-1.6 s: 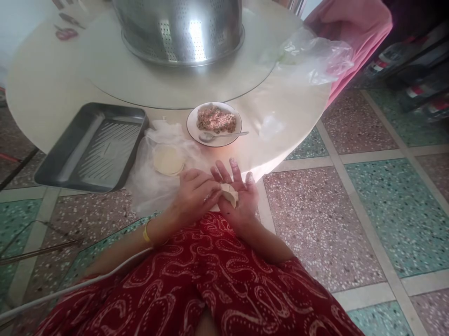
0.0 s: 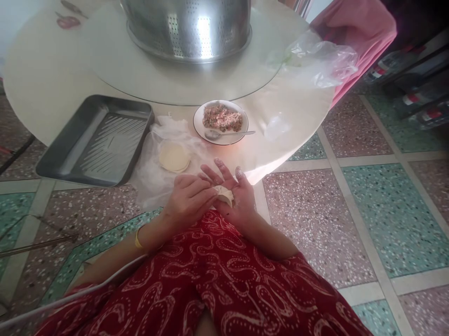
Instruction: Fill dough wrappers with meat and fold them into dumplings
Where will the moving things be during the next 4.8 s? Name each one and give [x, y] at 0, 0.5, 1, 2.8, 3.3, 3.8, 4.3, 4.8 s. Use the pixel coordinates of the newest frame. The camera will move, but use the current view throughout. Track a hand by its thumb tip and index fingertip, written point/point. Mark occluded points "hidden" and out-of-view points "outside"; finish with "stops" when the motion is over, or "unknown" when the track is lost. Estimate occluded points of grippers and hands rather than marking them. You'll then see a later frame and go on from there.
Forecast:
folded dumpling: [224, 194] [224, 195] [225, 197] hidden [229, 206] [225, 199] [220, 199] [223, 203]
left hand: [216, 195]/[217, 195] [219, 195]/[216, 197] [219, 195]/[218, 198] [230, 211]/[230, 212] [231, 209]/[233, 207] [222, 201]/[221, 197] [217, 204]/[218, 190] [222, 204]/[223, 195]
right hand: [237, 168]/[215, 161] [230, 169]/[209, 163] [229, 169]/[211, 164] [223, 176]/[210, 175] [224, 175]/[210, 173] [230, 174]/[208, 170] [232, 173]/[213, 168] [230, 174]/[209, 169]

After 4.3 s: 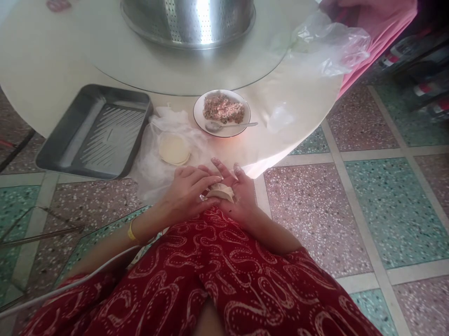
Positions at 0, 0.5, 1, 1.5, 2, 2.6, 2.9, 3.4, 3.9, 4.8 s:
folded dumpling: [221, 191] [224, 196] [216, 195] [202, 193] [171, 182] [163, 174] [118, 124] [135, 119] [145, 115] [137, 116]
dark rectangular baking tray: [97, 132] [97, 132] [97, 132] [90, 139] [88, 145] stops
left hand: [217, 196]/[219, 182] [222, 197]/[224, 188] [138, 170]/[149, 160] [126, 183]/[130, 179] [151, 193]/[157, 174] [151, 177]/[165, 173] [114, 126]/[126, 121] [137, 116]/[144, 115] [142, 115]/[146, 114] [134, 115]/[134, 110]
right hand: [233, 165]/[214, 160] [231, 167]/[209, 161] [229, 165]/[210, 164] [213, 161]/[192, 161] [179, 149]/[154, 146] [168, 141]/[146, 137] [200, 128]/[180, 124] [247, 130]/[228, 119] [250, 133]/[230, 124] [254, 145]/[232, 137]

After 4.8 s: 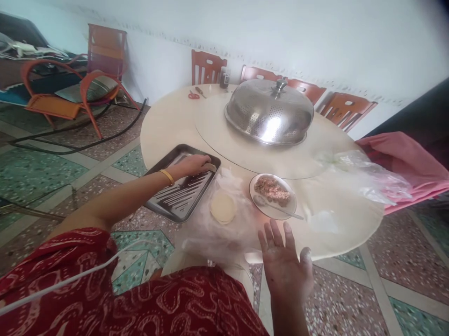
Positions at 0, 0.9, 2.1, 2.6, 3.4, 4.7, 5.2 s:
round dough wrapper: hidden [230, 208] [226, 208] [227, 199] [245, 252] [245, 239] [247, 234]
metal spoon: [276, 209] [276, 209] [276, 209] [276, 209] [276, 209] [290, 203] [285, 211]
left hand: [210, 166]/[209, 162] [224, 217]/[223, 213] [225, 207]/[226, 210] [218, 186]/[233, 193] [242, 219]/[265, 240] [246, 224]/[258, 224] [244, 216]/[257, 217]
right hand: [310, 244]/[287, 224] [232, 236]/[230, 228] [232, 194]/[230, 195] [232, 190]/[229, 192] [249, 233]/[250, 234] [299, 207]/[291, 202] [294, 222]/[287, 217]

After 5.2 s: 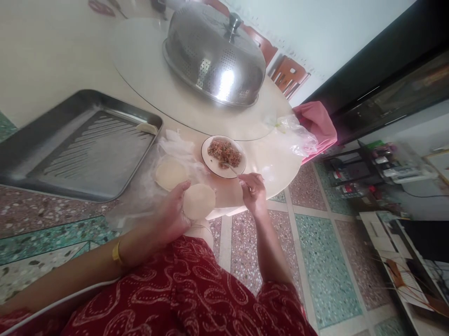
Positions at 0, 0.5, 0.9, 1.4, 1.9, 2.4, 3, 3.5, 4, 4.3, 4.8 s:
round dough wrapper: [199, 201] [199, 201] [202, 202] [202, 203] [215, 192] [211, 193] [210, 198] [210, 196] stops
metal spoon: [235, 173] [235, 174] [240, 174] [241, 175] [240, 175] [231, 189] [232, 204] [235, 207] [236, 197] [236, 196] [230, 200]
left hand: [194, 183]/[208, 182] [196, 187]/[208, 183] [201, 188]/[211, 184] [200, 188]/[211, 185] [213, 176]/[223, 177] [202, 176]/[219, 178] [202, 179]/[222, 185] [201, 178]/[223, 185] [201, 178]/[220, 180] stops
right hand: [242, 181]/[236, 178] [238, 178]/[232, 176] [247, 177]/[241, 175] [247, 179]/[241, 177] [259, 175]/[251, 176] [256, 201]/[246, 197] [248, 220]/[242, 218] [268, 225]/[263, 222] [262, 216]/[257, 211] [260, 217]/[255, 211] [250, 218]/[247, 213]

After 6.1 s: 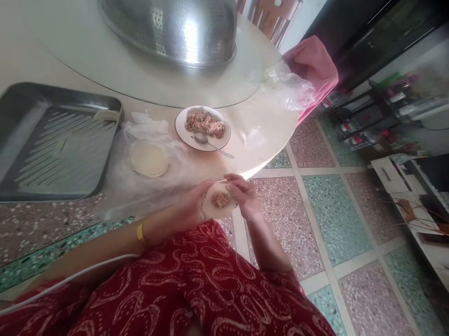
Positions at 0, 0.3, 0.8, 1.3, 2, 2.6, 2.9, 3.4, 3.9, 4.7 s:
round dough wrapper: [220, 200] [220, 190] [218, 174] [220, 176] [207, 184] [205, 177] [207, 178] [207, 176] [199, 176] [196, 165]
left hand: [222, 183]/[232, 187] [213, 179]/[227, 179] [209, 163]/[223, 159] [212, 160]/[227, 158] [192, 162]/[217, 164] [186, 156]/[213, 158] [189, 157]/[215, 157] [188, 154]/[215, 154] [178, 152]/[212, 157] [171, 146]/[198, 143]
right hand: [227, 184]/[224, 189] [250, 168]/[243, 168] [262, 134]/[253, 133] [267, 161]/[241, 148] [236, 178]/[213, 164] [255, 175]/[232, 166] [270, 136]/[258, 135] [280, 146]/[260, 138] [243, 184]/[222, 171] [266, 152]/[256, 140]

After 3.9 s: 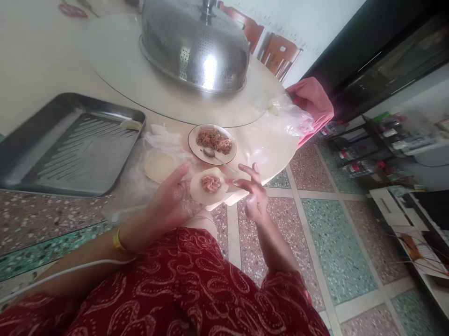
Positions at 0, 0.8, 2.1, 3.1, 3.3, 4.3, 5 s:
round dough wrapper: [209, 186] [207, 176] [204, 173] [205, 170] [207, 172] [206, 172] [212, 180]
left hand: [193, 163]/[223, 170] [188, 157]/[211, 157] [186, 157]/[208, 165] [178, 149]/[214, 155] [182, 150]/[215, 156] [185, 150]/[215, 158] [198, 162]/[222, 173]
right hand: [248, 198]/[230, 184] [270, 171]/[261, 159] [198, 211]/[193, 194] [244, 189]/[228, 186] [237, 207]/[230, 191] [220, 217]/[211, 202] [225, 192]/[225, 184]

